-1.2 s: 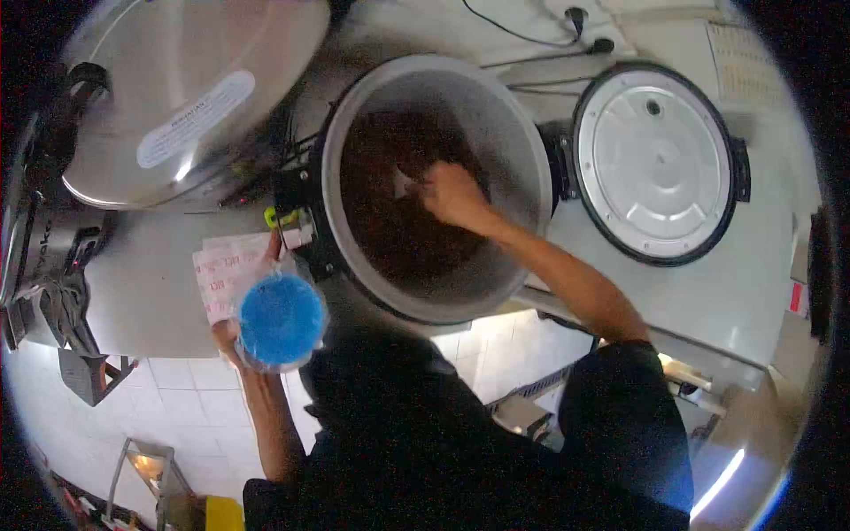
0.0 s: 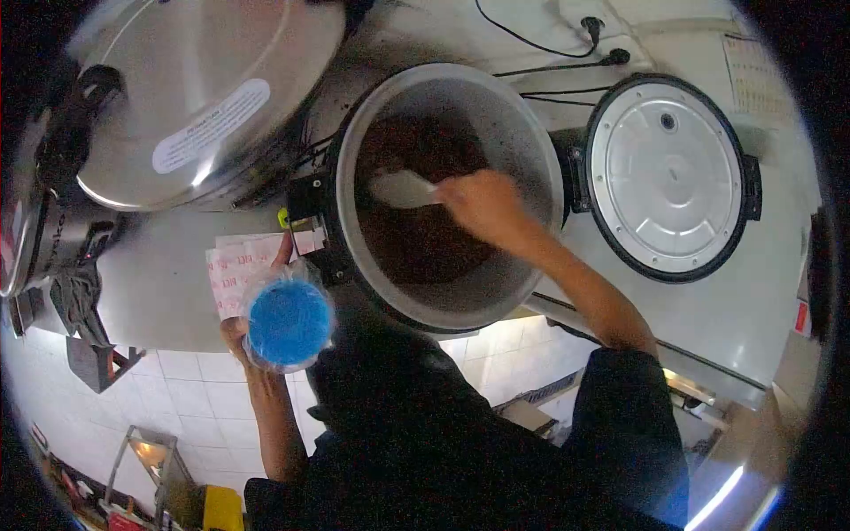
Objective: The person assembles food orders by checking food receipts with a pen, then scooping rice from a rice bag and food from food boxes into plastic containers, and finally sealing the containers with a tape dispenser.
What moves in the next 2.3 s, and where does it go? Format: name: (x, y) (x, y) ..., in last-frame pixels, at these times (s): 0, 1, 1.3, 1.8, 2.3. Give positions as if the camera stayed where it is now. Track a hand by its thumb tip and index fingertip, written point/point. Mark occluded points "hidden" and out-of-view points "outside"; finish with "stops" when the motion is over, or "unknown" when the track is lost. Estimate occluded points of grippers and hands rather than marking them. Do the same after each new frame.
blue bowl lined with plastic: (288, 321) (295, 329) (291, 327) (273, 321) (542, 207)
white rice paddle: (412, 191) (424, 175) (409, 184) (458, 205) (608, 228)
left hand: (246, 325)/(261, 290) (233, 324)/(261, 299) (229, 320)/(260, 293) (211, 342)/(235, 298) (530, 171)/(552, 165)
right hand: (449, 198)/(458, 196) (428, 177)/(438, 179) (413, 185)/(416, 187) (478, 203)/(475, 209) (635, 222)/(627, 234)

